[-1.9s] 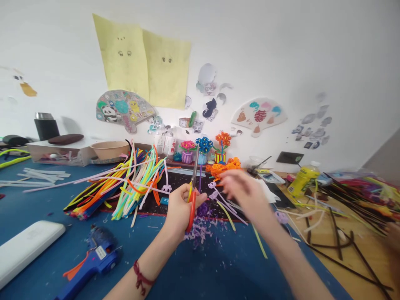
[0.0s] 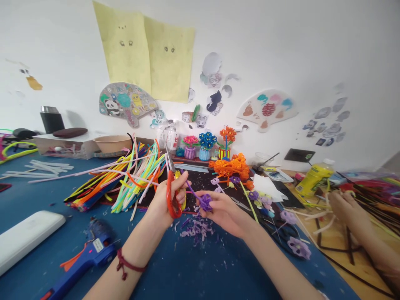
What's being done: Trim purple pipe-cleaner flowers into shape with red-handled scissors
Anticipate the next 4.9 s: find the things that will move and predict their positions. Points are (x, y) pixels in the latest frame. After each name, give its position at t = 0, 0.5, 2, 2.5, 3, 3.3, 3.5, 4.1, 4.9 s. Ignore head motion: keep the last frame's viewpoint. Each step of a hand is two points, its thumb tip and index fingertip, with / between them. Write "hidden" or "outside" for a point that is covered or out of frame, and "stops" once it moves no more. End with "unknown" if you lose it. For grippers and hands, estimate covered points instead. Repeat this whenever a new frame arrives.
red-handled scissors: (171, 177) (166, 176) (204, 190) (206, 193) (206, 195) (207, 196) (206, 194) stops
dark purple pipe-cleaner flower: (204, 202) (205, 206) (228, 178) (229, 179) (228, 181) (228, 180) (228, 180) (219, 185) (218, 185)
left hand: (188, 173)/(185, 186) (184, 171)/(179, 181) (211, 196)/(197, 201) (213, 202)/(197, 207) (215, 205)/(200, 212) (215, 205)/(199, 211) (210, 203)/(198, 207) (210, 199)/(198, 207) (210, 199)/(199, 203)
right hand: (208, 206)/(196, 196) (210, 212)/(197, 202) (222, 184)/(227, 174) (221, 186)/(227, 178) (221, 186)/(229, 180) (221, 185)/(228, 177) (222, 184)/(225, 176) (214, 189)/(216, 180) (213, 191)/(216, 178)

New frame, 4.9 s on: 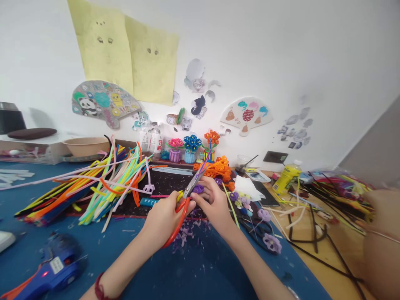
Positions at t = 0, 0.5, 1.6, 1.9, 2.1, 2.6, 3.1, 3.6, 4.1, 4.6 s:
red-handled scissors: (185, 196) (186, 197) (185, 199) (185, 198) (185, 198) (185, 197) (187, 202) stops
dark purple pipe-cleaner flower: (198, 189) (198, 190) (196, 191) (195, 193) (196, 193) (197, 191) (201, 197) (201, 200) stops
left hand: (190, 203)/(179, 208) (190, 203)/(182, 209) (191, 204)/(182, 211) (191, 202)/(183, 211) (191, 202)/(182, 211) (191, 204)/(181, 213) (195, 209)/(183, 216) stops
right hand: (192, 196)/(196, 182) (191, 196)/(195, 183) (191, 196)/(193, 185) (189, 200)/(192, 187) (191, 198)/(193, 187) (192, 196)/(194, 186) (206, 186)/(204, 187) (205, 189)/(206, 192) stops

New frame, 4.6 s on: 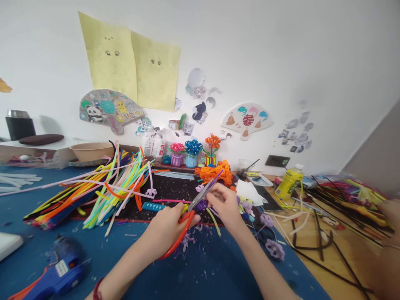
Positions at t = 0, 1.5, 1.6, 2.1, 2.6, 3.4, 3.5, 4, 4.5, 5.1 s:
dark purple pipe-cleaner flower: (201, 204) (205, 201) (207, 199) (207, 199) (207, 198) (209, 198) (209, 198) (210, 200) (210, 201) (205, 204)
right hand: (206, 194)/(207, 197) (210, 190)/(213, 194) (212, 190)/(214, 192) (213, 189)/(215, 193) (212, 189)/(215, 192) (215, 188)/(216, 191) (215, 188)/(216, 192) (215, 189)/(217, 192) (215, 189)/(218, 193) (210, 192)/(212, 196)

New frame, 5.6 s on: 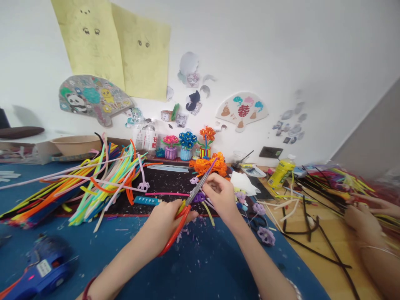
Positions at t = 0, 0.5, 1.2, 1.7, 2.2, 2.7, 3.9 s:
red-handled scissors: (187, 204) (187, 204) (188, 203) (188, 202) (186, 202) (187, 200) (183, 197)
left hand: (194, 213)/(180, 221) (194, 211)/(182, 220) (195, 210)/(181, 222) (191, 210)/(181, 218) (192, 209)/(181, 219) (191, 209)/(180, 218) (190, 203)/(178, 217)
right hand: (203, 186)/(205, 190) (200, 188)/(202, 192) (200, 189)/(201, 192) (199, 189)/(200, 192) stops

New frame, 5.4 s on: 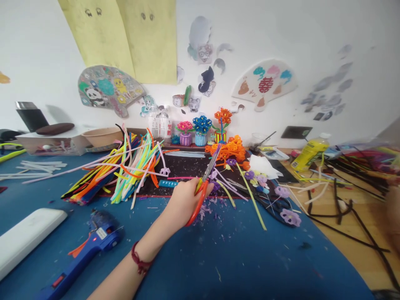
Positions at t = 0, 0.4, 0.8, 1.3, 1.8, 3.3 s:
dark purple pipe-cleaner flower: (214, 187) (215, 188) (215, 184) (213, 185) (217, 193) (217, 197)

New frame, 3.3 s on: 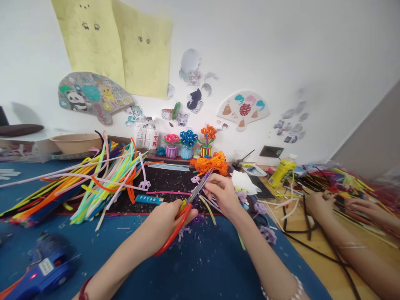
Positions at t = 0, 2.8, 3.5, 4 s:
dark purple pipe-cleaner flower: (198, 216) (196, 199) (200, 221) (197, 225)
left hand: (194, 212)/(180, 221) (193, 203)/(174, 214) (197, 211)/(177, 222) (197, 213)/(177, 220)
right hand: (204, 185)/(206, 187) (249, 161)/(246, 160) (206, 187)/(207, 189) (209, 188)/(210, 189)

